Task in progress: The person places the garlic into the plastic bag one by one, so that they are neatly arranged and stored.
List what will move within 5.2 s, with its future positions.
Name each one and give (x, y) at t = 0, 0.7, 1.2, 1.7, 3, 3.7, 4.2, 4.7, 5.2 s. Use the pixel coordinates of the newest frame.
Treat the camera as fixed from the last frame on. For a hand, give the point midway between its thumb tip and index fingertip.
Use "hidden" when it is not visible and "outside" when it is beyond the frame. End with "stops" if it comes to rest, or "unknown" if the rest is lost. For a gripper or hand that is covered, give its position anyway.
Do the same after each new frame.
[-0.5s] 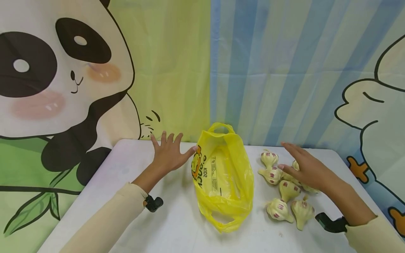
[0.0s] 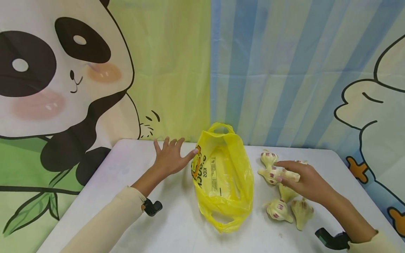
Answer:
left hand: (189, 145) (191, 147) (193, 150) (195, 152) (197, 155) stops
right hand: (275, 173) (272, 188) (269, 198) (268, 201) (266, 208) stops

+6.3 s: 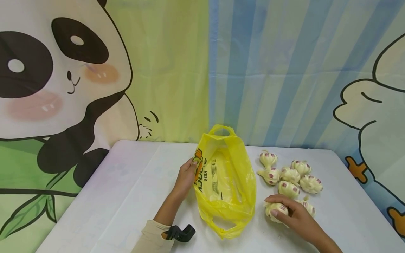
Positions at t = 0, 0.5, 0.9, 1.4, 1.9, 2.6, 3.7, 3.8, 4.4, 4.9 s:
garlic bulb with purple marks: (276, 212) (277, 211) (276, 210) (276, 206) (276, 191) (269, 174) (255, 151) (253, 149) (236, 147) (226, 153)
right hand: (269, 206) (269, 205) (269, 204) (269, 200) (269, 187) (261, 168) (246, 148) (243, 146) (226, 144) (215, 153)

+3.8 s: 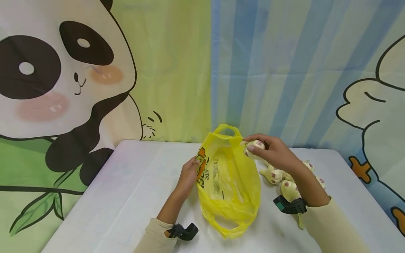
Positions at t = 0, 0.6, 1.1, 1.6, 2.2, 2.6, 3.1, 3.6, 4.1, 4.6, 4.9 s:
garlic bulb with purple marks: (255, 148) (239, 146) (228, 152) (228, 157) (228, 165) (228, 167) (228, 168) (228, 170) (231, 174) stops
right hand: (246, 145) (229, 143) (218, 153) (217, 156) (218, 165) (218, 167) (219, 169) (218, 165) (220, 162) (221, 163) (225, 162)

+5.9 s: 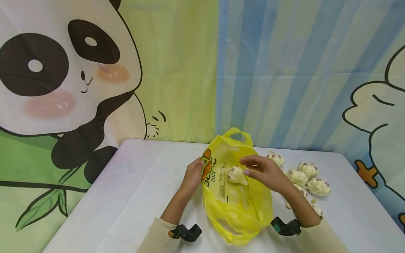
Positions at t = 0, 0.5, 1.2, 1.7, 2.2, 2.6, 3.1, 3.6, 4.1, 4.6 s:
garlic bulb with purple marks: (316, 210) (316, 210) (316, 210) (316, 210) (316, 210) (316, 210) (316, 210) (316, 210) (316, 210) (309, 214)
right hand: (241, 167) (247, 171) (258, 177) (270, 187) (279, 197) (289, 200) (305, 206) (316, 202) (315, 202) (312, 203)

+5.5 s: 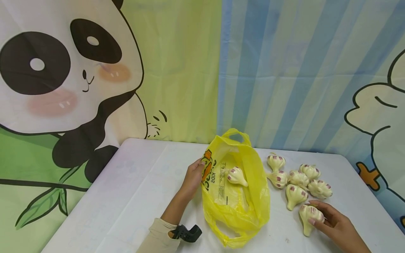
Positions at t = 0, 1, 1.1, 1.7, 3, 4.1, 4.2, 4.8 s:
garlic bulb with purple marks: (310, 216) (311, 216) (311, 216) (314, 214) (306, 200) (289, 180) (288, 179) (286, 172)
right hand: (307, 211) (309, 211) (309, 211) (311, 208) (301, 194) (286, 175) (285, 173) (284, 167)

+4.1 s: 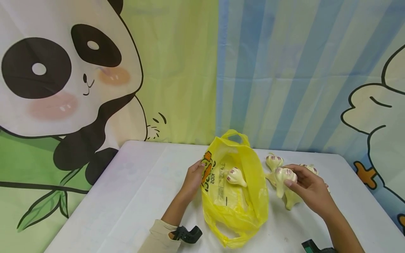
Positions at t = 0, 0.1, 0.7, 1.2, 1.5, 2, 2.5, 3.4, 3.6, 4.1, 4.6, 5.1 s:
garlic bulb with purple marks: (285, 179) (284, 177) (282, 171) (279, 166) (276, 163) (271, 156) (260, 149) (233, 162) (233, 165) (240, 165) (245, 165) (240, 172)
right hand: (284, 175) (283, 173) (281, 166) (278, 162) (276, 158) (269, 152) (259, 145) (230, 157) (231, 161) (238, 161) (242, 162) (236, 168)

